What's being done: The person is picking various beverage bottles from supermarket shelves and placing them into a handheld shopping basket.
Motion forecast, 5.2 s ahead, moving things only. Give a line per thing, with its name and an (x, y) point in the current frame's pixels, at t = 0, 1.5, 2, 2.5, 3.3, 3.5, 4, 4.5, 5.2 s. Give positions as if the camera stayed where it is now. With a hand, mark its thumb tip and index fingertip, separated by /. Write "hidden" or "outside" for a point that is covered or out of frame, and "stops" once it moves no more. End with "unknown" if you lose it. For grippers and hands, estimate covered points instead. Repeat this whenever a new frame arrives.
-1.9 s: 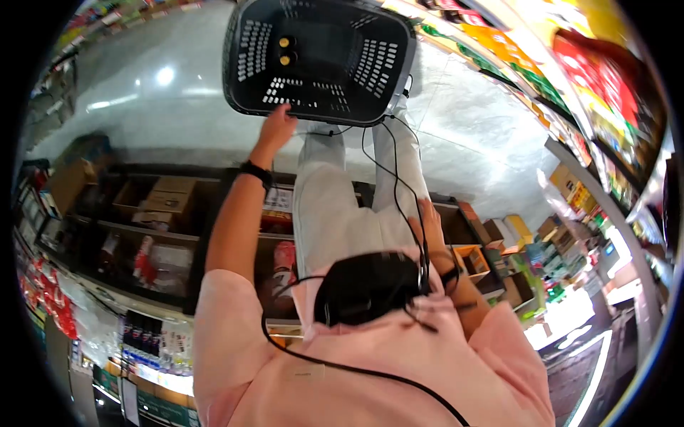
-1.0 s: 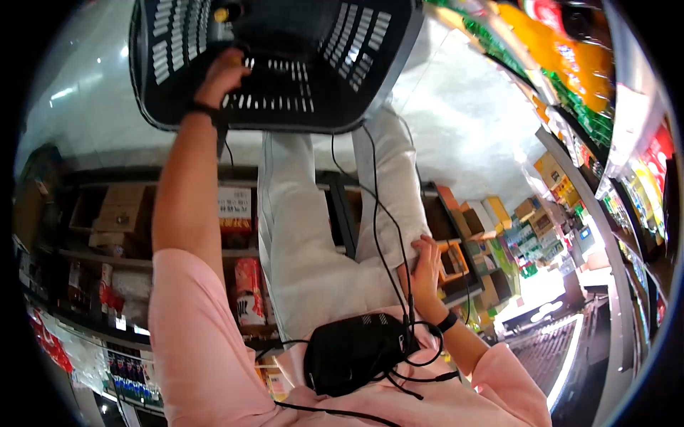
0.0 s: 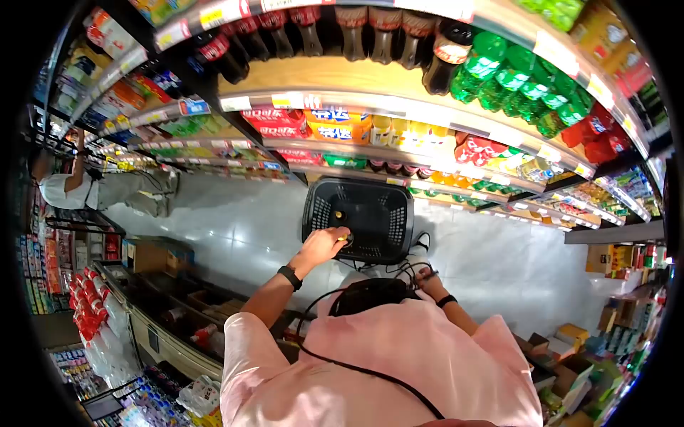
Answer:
cola bottle with yellow cap: (344, 239) (376, 113) (392, 66) (413, 46) (415, 56) stops
cola bottle with yellow cap: (340, 215) (340, 215) (340, 215) (340, 215) (340, 215) (340, 215) (340, 215) (341, 216) (373, 249)
left hand: (345, 239)/(347, 229) (365, 100)/(373, 89) (389, 50)/(383, 41) (422, 45)/(413, 23) (337, 148)/(339, 156) (325, 266)/(322, 274) (338, 239)/(336, 238) (344, 219)/(342, 213) (366, 253)/(369, 251)
right hand: (416, 273)/(419, 270) (383, 170)/(386, 157) (405, 115)/(425, 87) (405, 93)/(430, 69) (422, 203)/(423, 182) (441, 282)/(444, 275) (431, 298)/(434, 295) (437, 299)/(439, 293) (430, 274)/(432, 265)

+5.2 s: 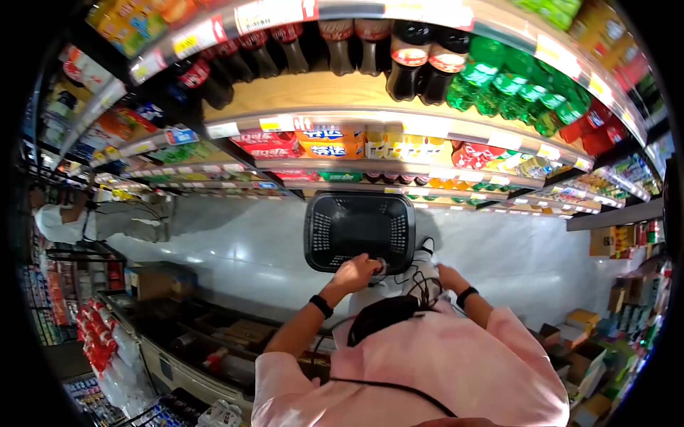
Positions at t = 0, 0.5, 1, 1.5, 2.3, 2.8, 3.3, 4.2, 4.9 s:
cola bottle with yellow cap: (375, 266) (387, 209) (377, 174) (365, 171) (330, 85) (352, 46) (367, 49) (365, 47) (361, 47)
left hand: (369, 272)/(372, 269) (393, 210)/(408, 198) (372, 172)/(365, 131) (388, 203)/(372, 145) (333, 81)/(333, 69) (361, 23)/(353, 8) (383, 32)/(356, 1) (382, 31)/(363, 8) (384, 30)/(368, 6)
right hand: (435, 283)/(437, 274) (405, 252)/(400, 202) (408, 244)/(411, 186) (402, 247)/(423, 189) (401, 179)/(397, 143) (374, 104)/(386, 72) (408, 95)/(421, 69) (407, 92)/(424, 70) (405, 88)/(425, 66)

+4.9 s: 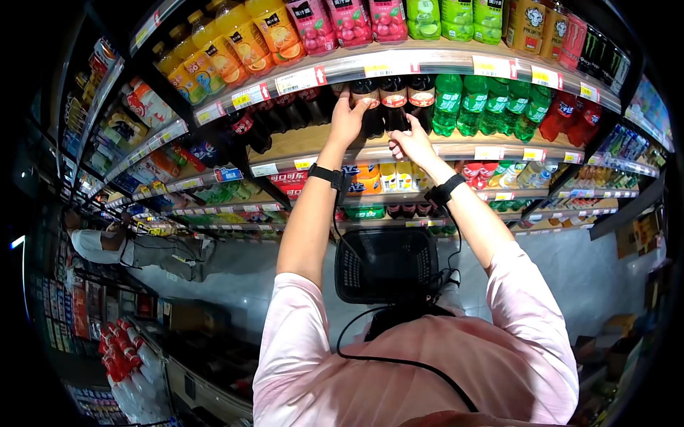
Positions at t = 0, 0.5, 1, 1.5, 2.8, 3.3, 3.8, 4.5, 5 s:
cola bottle with yellow cap: (394, 105) (378, 105) stops
cola bottle with yellow cap: (368, 107) (351, 109) stops
cola bottle with yellow cap: (421, 102) (421, 102) (421, 102) (421, 102) (405, 106) stops
left hand: (369, 96)/(358, 80) (351, 99)/(338, 82) (357, 99)/(341, 86) (359, 105)/(341, 92) (362, 119)/(346, 113) (363, 126)/(347, 117) (349, 330)/(350, 330) (365, 327)/(366, 325) (338, 327)/(342, 323)
right hand: (391, 131)/(406, 113) (378, 133)/(391, 115) (378, 136)/(392, 115) (402, 118)/(407, 105) (399, 91)/(411, 88) (410, 117)/(417, 91) (460, 305)/(461, 305) (457, 324)/(456, 327) (462, 330)/(461, 327)

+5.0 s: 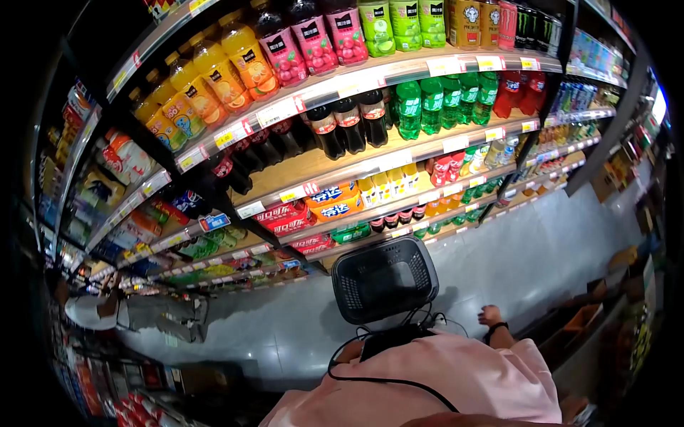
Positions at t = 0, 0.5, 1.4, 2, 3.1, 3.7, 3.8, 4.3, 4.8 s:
orange juice bottle: (221, 77) (221, 77) (221, 77) (217, 86) (216, 93) (215, 94) (215, 95) (211, 95) (208, 94)
left hand: (358, 347)/(360, 343) (304, 298)/(304, 299) (181, 57)/(167, 50) (184, 42)/(189, 46) (199, 40)/(188, 49) (198, 41)/(189, 54) (197, 41)/(188, 54) (186, 49)/(184, 55) (178, 61)/(175, 58)
right hand: (476, 313)/(475, 311) (405, 313)/(406, 317) (399, 338)/(401, 333) (396, 337)/(398, 336) (392, 339)/(395, 339) (396, 340)/(399, 339) (395, 340)/(398, 339) (397, 344)/(398, 341) (401, 345)/(403, 345)

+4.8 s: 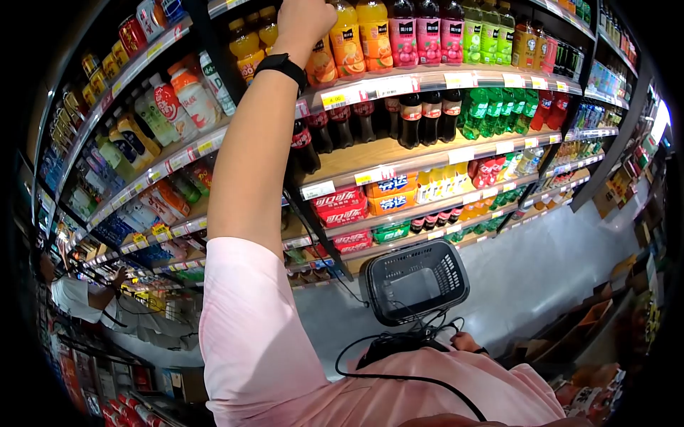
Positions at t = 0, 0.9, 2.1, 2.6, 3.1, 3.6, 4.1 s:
orange juice bottle: (317, 53) (326, 46) (380, 308) (398, 286) (390, 286) stops
left hand: (326, 3)/(317, 0) outside (381, 307)/(377, 307) (397, 288)/(396, 284) (389, 285)/(386, 282) (407, 296)/(401, 288) (364, 237)/(362, 239)
right hand: (451, 337)/(450, 338) (449, 326)/(449, 327) (445, 341)/(446, 342) (459, 334)/(459, 334) (464, 331)/(465, 330) (459, 327)/(460, 330) (450, 320)/(447, 323)

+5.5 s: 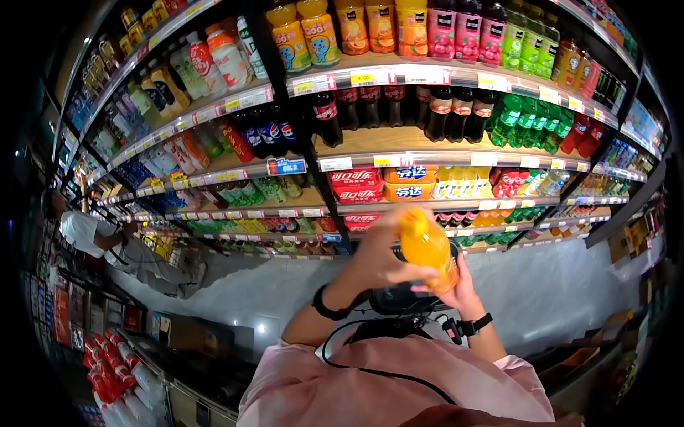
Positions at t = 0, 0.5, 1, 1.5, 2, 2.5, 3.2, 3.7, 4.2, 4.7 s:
orange juice bottle: (427, 252) (381, 285) (360, 270) (393, 281) (396, 279) (395, 283) (393, 287) (393, 287) (393, 287) hidden
orange juice bottle: (413, 27) (413, 27) hidden hidden hidden hidden hidden (408, 21) (386, 19) (376, 252)
left hand: (425, 250)/(411, 193) (364, 266)/(363, 258) (365, 275)/(363, 268) (392, 296)/(391, 290) (397, 288)/(395, 284) (397, 286)/(391, 283) (406, 268)/(405, 269) (418, 20)/outside (407, 21)/(366, 2) (381, 248)/(363, 212)
right hand: (455, 254)/(429, 255) (408, 279)/(400, 294) (454, 297)/(449, 299) (434, 364)/(433, 354) (439, 357)/(447, 348) (449, 358)/(454, 349) (434, 342)/(443, 336) (426, 319)/(429, 319) (438, 306)/(437, 305) (408, 254)/(387, 251)

